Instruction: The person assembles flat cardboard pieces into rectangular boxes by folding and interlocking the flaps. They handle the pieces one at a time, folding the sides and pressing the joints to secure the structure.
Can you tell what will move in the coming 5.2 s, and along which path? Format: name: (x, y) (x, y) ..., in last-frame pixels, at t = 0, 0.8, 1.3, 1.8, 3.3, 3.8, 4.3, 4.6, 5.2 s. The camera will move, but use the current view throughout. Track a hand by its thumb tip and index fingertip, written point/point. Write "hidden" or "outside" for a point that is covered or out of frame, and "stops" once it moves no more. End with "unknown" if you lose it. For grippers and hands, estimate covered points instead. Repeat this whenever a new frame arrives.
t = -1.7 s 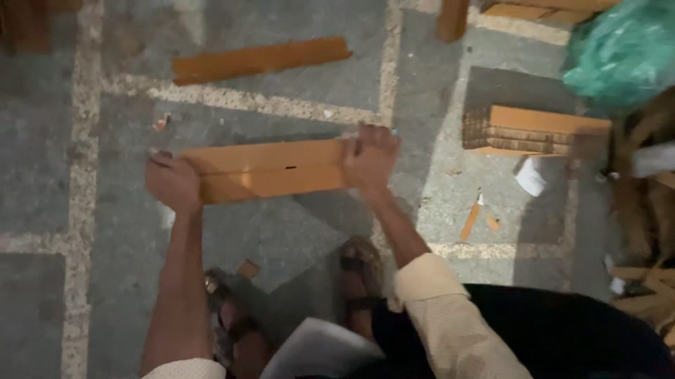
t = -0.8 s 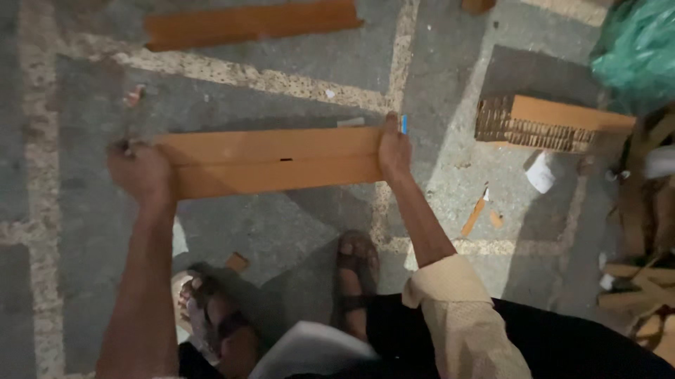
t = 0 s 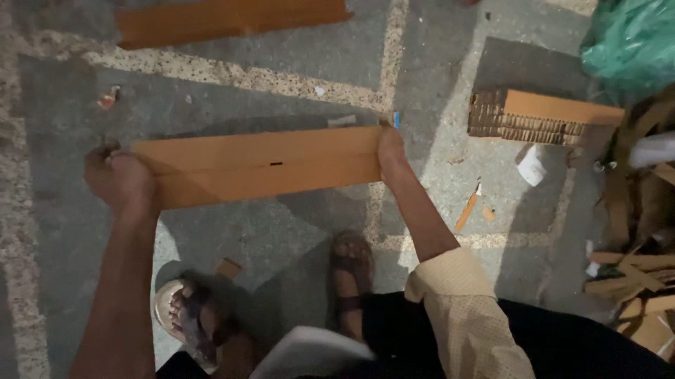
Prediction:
left hand: (118, 157)/(118, 146) (123, 152)/(122, 145) (123, 149)/(120, 142) (123, 149)/(120, 143) (133, 144)/(120, 138) (213, 145)/(189, 139) (319, 132)/(311, 124) (255, 127)/(247, 123) (296, 125)/(289, 131)
right hand: (384, 119)/(368, 127) (383, 119)/(369, 127) (382, 121)/(370, 128) (382, 119)/(370, 129) (183, 128)/(191, 80) (339, 122)/(341, 113) (333, 120)/(330, 120) (337, 120)/(332, 119) (338, 124)/(337, 124)

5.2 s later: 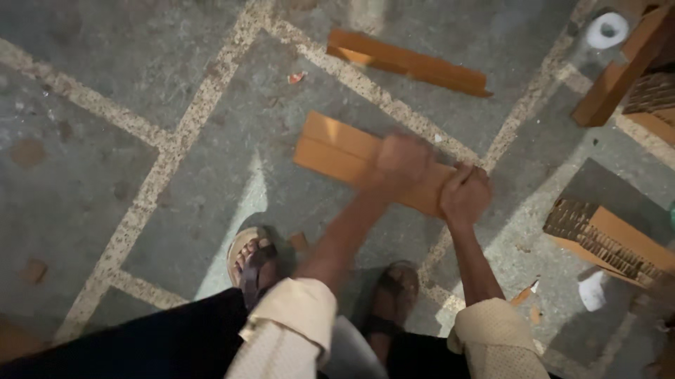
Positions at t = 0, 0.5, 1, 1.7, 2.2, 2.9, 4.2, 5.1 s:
long brown cardboard box with a center slot: (385, 168) (388, 169) (389, 165) (392, 163) (392, 164) (390, 161) (397, 159) (398, 160)
left hand: (429, 152)/(417, 156) (353, 111)/(336, 126) (415, 181)/(415, 149) (394, 219)/(401, 150) (397, 223)/(417, 160) (343, 187)/(344, 109) (358, 176)/(357, 112) (352, 177)/(356, 111)
right hand: (466, 165)/(460, 165) (469, 164)/(460, 167) (468, 163)/(460, 169) (470, 160)/(463, 167) (471, 160)/(467, 168) (413, 170)/(432, 146) (418, 200)/(441, 146) (444, 205)/(469, 158)

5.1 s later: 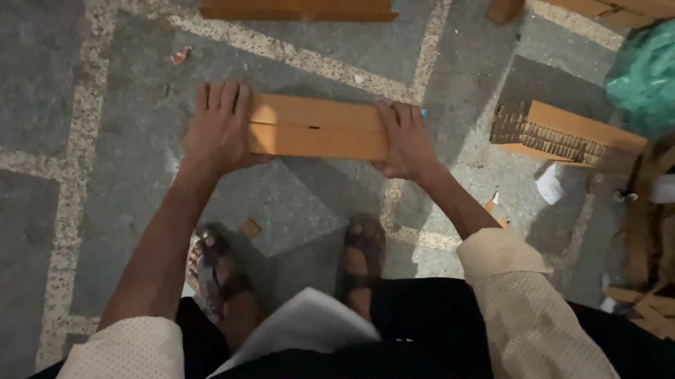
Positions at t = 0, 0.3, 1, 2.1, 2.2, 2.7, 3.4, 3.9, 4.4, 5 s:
left hand: (269, 160)/(244, 87) (272, 159)/(247, 85) (273, 159)/(247, 80) (313, 158)/(307, 94) (317, 158)/(307, 97) (316, 162)/(308, 100) (312, 159)/(307, 95) (314, 159)/(306, 96) stops
right hand: (373, 159)/(382, 104) (374, 159)/(384, 105) (393, 162)/(386, 105) (395, 165)/(389, 102) (395, 165)/(388, 104) (391, 164)/(394, 104) (418, 172)/(394, 100) (402, 171)/(396, 102) (395, 166)/(396, 102) (366, 162)/(371, 100)

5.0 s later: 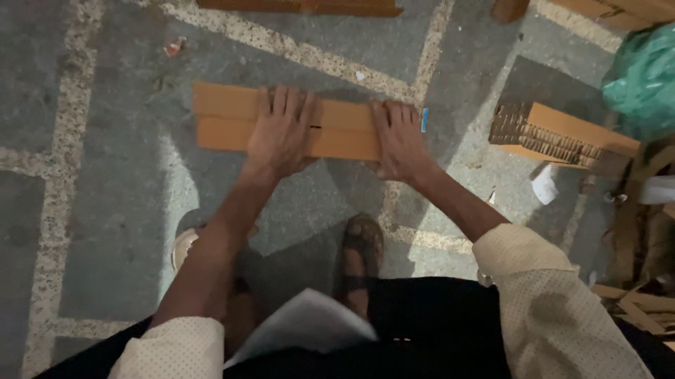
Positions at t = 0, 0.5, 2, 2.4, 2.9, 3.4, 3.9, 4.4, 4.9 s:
left hand: (315, 154)/(308, 91) (313, 154)/(307, 89) (248, 153)/(239, 87) (250, 154)/(242, 88) (228, 151)/(239, 90) (228, 157)/(235, 86) (228, 155)/(235, 91) (231, 158)/(238, 90) (233, 157)/(241, 85)
right hand: (366, 162)/(373, 100) (334, 165)/(338, 98) (287, 159)/(291, 88) (297, 158)/(289, 91) (295, 160)/(294, 90) (257, 160)/(242, 84) (285, 169)/(274, 83) (294, 172)/(283, 89) (302, 165)/(297, 87)

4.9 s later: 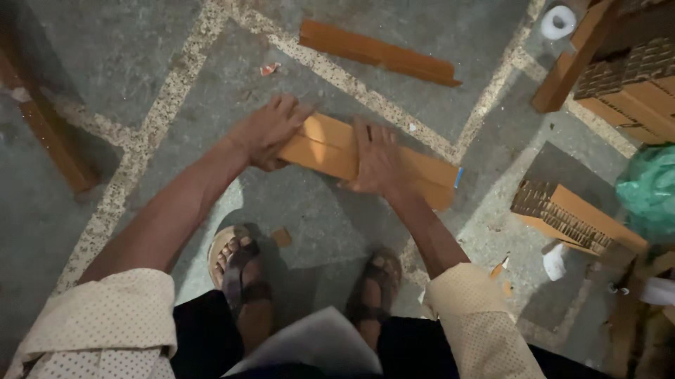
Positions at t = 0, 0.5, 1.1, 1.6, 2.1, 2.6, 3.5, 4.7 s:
long brown cardboard box with a center slot: (366, 158) (363, 155) (354, 158) (348, 176) (347, 168) (339, 165) (346, 165) (343, 169)
left hand: (285, 163)/(313, 104) (284, 163)/(312, 106) (289, 90)/(264, 115) (297, 119)/(258, 106) (354, 139)/(328, 109) (364, 145)/(347, 119) (352, 138)/(334, 117) (309, 121)/(289, 99)
right hand: (343, 184)/(358, 115) (339, 182)/(362, 117) (449, 155)/(443, 175) (438, 173)/(435, 183) (383, 149)/(405, 136) (376, 147)/(395, 133) (381, 146)/(396, 136) (431, 170)/(437, 165)

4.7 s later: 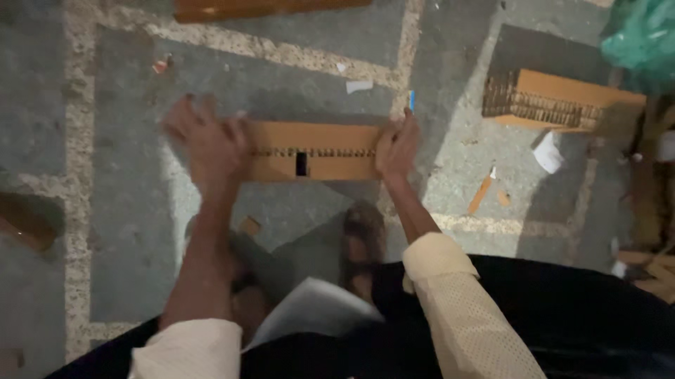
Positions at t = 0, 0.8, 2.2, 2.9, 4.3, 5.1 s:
left hand: (238, 113)/(205, 95) (161, 105)/(173, 117) (278, 121)/(264, 96) (299, 113)/(276, 101) (228, 113)/(198, 102) (154, 118)/(167, 122)
right hand: (395, 119)/(404, 109) (378, 118)/(404, 98) (310, 114)/(327, 89) (323, 110)/(342, 88) (379, 116)/(394, 99) (420, 113)/(402, 117)

